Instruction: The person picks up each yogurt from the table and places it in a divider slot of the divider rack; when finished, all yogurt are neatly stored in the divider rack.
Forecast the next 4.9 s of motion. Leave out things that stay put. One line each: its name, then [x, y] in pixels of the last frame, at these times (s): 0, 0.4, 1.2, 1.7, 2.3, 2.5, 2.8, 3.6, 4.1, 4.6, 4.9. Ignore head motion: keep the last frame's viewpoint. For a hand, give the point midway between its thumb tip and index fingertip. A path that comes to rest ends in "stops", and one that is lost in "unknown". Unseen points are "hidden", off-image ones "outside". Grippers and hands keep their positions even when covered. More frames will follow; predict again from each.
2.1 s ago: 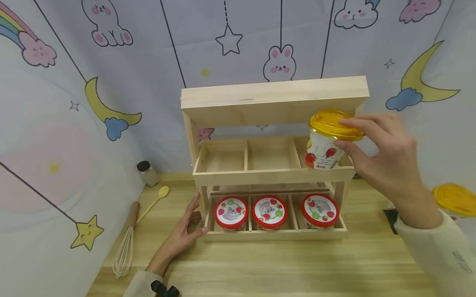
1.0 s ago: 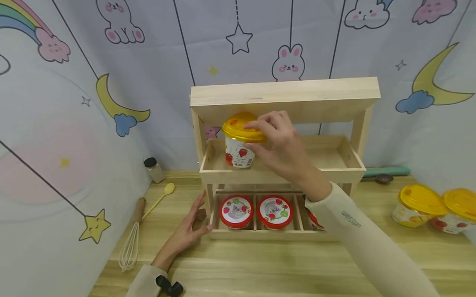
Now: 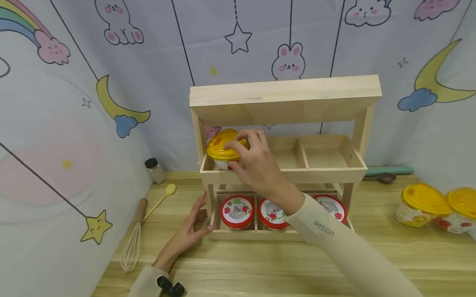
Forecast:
yellow-lidded mango yogurt cup: [421, 205] [421, 205] [421, 205] [421, 205] [421, 205] [421, 205] [421, 205] [423, 204] [422, 205] [425, 205] [430, 188]
right hand: [223, 156] [223, 155] [274, 155] [313, 156] [379, 168] [401, 177] [419, 187] [417, 204] [418, 206] [425, 199] [435, 184]

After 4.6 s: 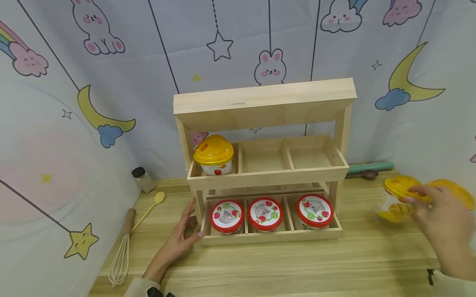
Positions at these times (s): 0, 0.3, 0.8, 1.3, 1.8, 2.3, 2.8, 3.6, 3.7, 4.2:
yellow-lidded mango yogurt cup: [400, 199] [403, 182] [397, 158] [365, 139] [320, 140] [287, 139] [274, 147] [264, 150] stops
right hand: [403, 193] [410, 178] [410, 152] [376, 135] [328, 134] [293, 134] [273, 144] [266, 156] [269, 154] [315, 146]

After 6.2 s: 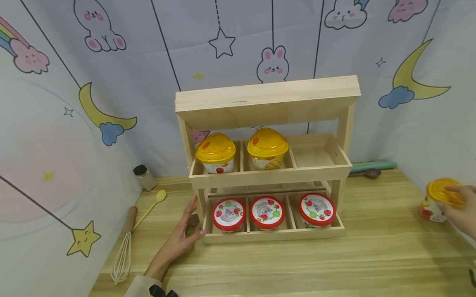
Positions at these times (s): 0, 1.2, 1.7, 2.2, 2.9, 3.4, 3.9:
yellow-lidded strawberry yogurt cup: [442, 200] [433, 184] [420, 160] [394, 143] [338, 137] [322, 143] [318, 148]
right hand: [433, 187] [434, 173] [420, 151] [395, 138] [336, 137] [317, 144] [313, 152]

